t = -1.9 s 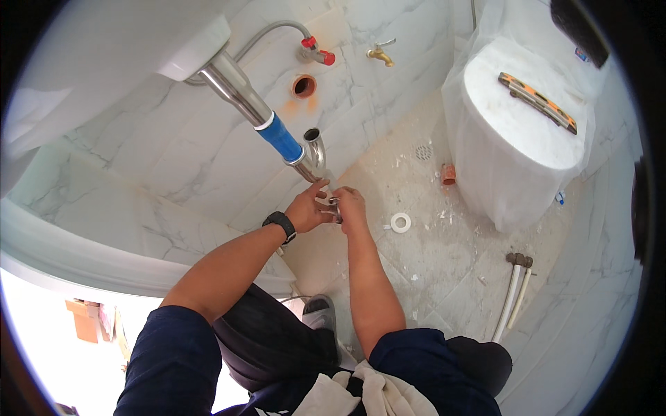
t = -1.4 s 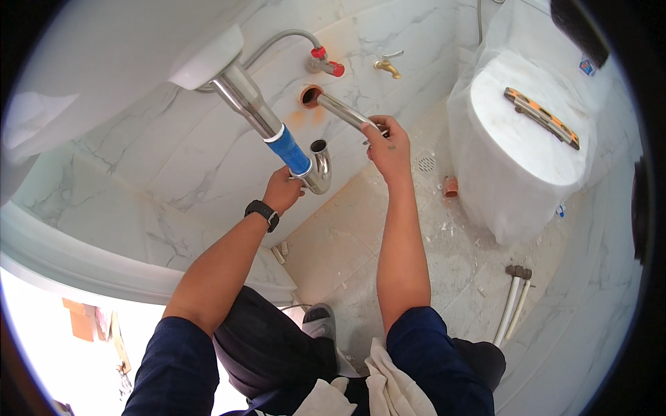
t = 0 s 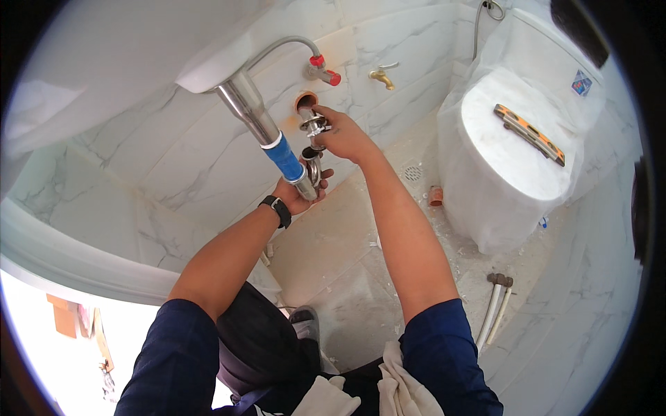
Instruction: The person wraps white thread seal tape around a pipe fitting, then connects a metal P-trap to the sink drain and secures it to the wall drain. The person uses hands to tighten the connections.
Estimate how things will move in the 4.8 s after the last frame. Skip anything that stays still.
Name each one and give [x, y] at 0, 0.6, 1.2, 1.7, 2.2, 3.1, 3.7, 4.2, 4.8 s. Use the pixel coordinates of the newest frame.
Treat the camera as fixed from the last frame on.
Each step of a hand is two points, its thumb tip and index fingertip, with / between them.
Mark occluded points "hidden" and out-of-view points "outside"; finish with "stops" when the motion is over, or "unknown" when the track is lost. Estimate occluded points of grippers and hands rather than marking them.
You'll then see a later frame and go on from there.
left hand: [301, 155]/[321, 156] [312, 153]/[331, 156] [316, 152]/[337, 159] [317, 153]/[331, 165] [319, 152]/[332, 164] [318, 138]/[323, 127] [315, 115]/[323, 125] [322, 123]/[322, 127] [326, 123]/[324, 129]
right hand: [317, 139]/[316, 109] [318, 140]/[315, 109] [324, 148]/[316, 112] [326, 154]/[315, 113] [329, 157]/[321, 104] [329, 156]/[329, 141] [327, 156]/[328, 138] [334, 158]/[334, 140] [326, 155]/[326, 137]

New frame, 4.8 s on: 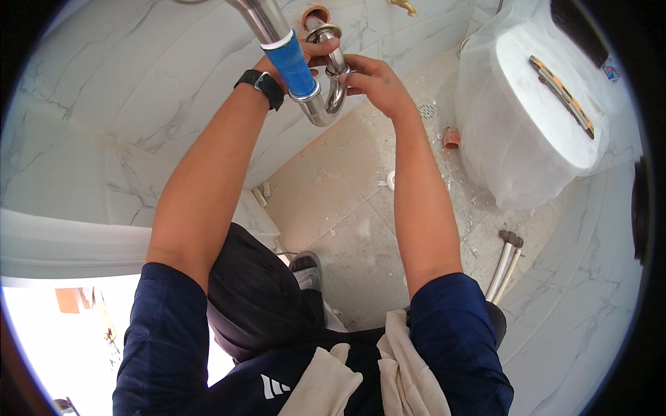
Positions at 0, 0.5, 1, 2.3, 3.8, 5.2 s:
left hand: [339, 40]/[335, 49] [338, 41]/[335, 50] [340, 41]/[333, 53] [333, 45]/[331, 50] [327, 50]/[314, 58] [336, 48]/[325, 43]
right hand: [339, 76]/[336, 58] [321, 81]/[350, 60] [328, 85]/[344, 60] [319, 82]/[345, 73] [308, 83]/[320, 82] [311, 82]/[325, 75]

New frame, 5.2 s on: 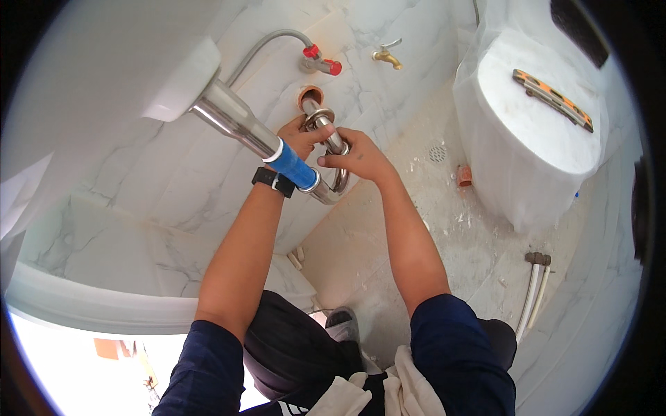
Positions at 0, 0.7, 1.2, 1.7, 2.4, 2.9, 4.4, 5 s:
round chrome pipe flange: [319, 119] [319, 119] [318, 120] [319, 119] [320, 114] [312, 98] [308, 99] [306, 100]
left hand: [333, 125]/[325, 118] [333, 124]/[320, 105] [335, 125]/[322, 105] [336, 125]/[323, 104] [313, 111]/[322, 117] [306, 91]/[315, 97] [309, 101]/[319, 102] [316, 101]/[323, 105]
right hand: [319, 161]/[331, 149] [323, 152]/[334, 150] [321, 162]/[330, 149] [322, 150]/[333, 149] [315, 140]/[334, 124] [308, 133]/[314, 103] [332, 165]/[335, 149] [334, 154]/[349, 135]

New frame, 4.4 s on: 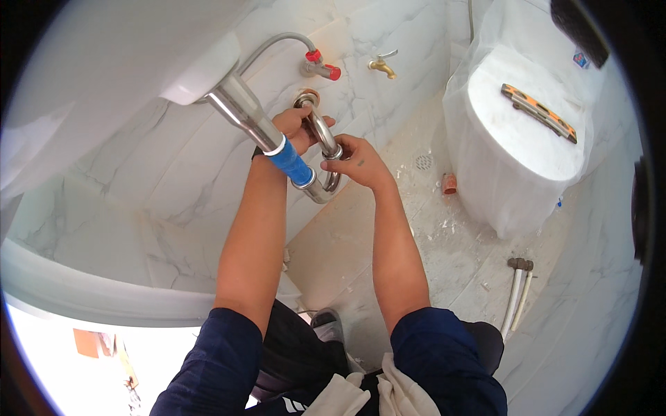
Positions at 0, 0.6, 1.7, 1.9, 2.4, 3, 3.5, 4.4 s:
left hand: [306, 104]/[315, 106] [312, 105]/[318, 109] [336, 201]/[332, 180] [335, 205]/[332, 184] [340, 192]/[334, 174] [341, 195]/[339, 179] [333, 198]/[334, 179] [345, 195]/[340, 180]
right hand: [324, 167]/[327, 152] [327, 156]/[342, 139] [282, 184]/[297, 181] [283, 176]/[303, 174] [287, 190]/[293, 181] [302, 187]/[300, 166] [295, 189]/[306, 163] [313, 159]/[333, 153]

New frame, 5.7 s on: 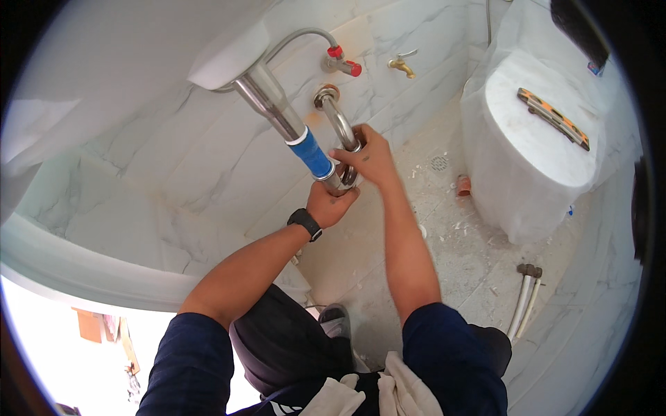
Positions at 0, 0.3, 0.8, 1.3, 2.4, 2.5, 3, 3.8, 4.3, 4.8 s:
round chrome pipe flange: [327, 98] [327, 98] [327, 98] [327, 98] [323, 97] [324, 97] [324, 96] [325, 99] [324, 99] [338, 114]
left hand: [355, 192]/[351, 175] [356, 192]/[351, 174] [356, 190]/[352, 171] [358, 194]/[352, 167] [353, 196]/[348, 164] [353, 196]/[347, 163] [350, 196]/[342, 159] [355, 190]/[349, 162] stops
right hand: [333, 156]/[350, 140] [331, 152]/[344, 152] [335, 141]/[341, 119] [335, 130]/[352, 119] [322, 94]/[320, 106] [326, 93]/[323, 105] [353, 93]/[348, 104] [319, 81]/[325, 99] [318, 86]/[331, 103] [331, 100]/[339, 116]

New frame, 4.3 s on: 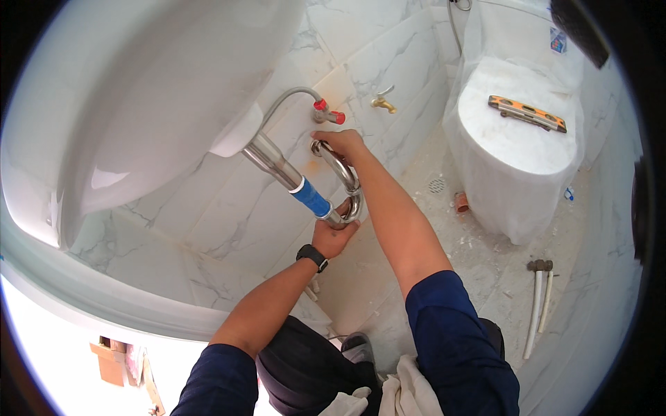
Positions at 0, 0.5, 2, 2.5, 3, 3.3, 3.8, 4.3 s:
chrome U-bend P-trap: [347, 216] [348, 215] [347, 224] [362, 196] [347, 225] [361, 194] [362, 197] hidden
round chrome pipe flange: [319, 147] [333, 159] [339, 165] stops
left hand: [357, 224]/[348, 200] [358, 224]/[349, 201] [364, 226]/[358, 224] [359, 228]/[358, 214] [363, 225]/[356, 221] [358, 222]/[352, 210] stops
right hand: [313, 135]/[327, 148] [325, 148]/[334, 160] [318, 231]/[307, 222] [304, 211]/[320, 206] [315, 231]/[310, 219] [309, 224]/[318, 218] [302, 221]/[317, 212] [312, 225]/[319, 219]

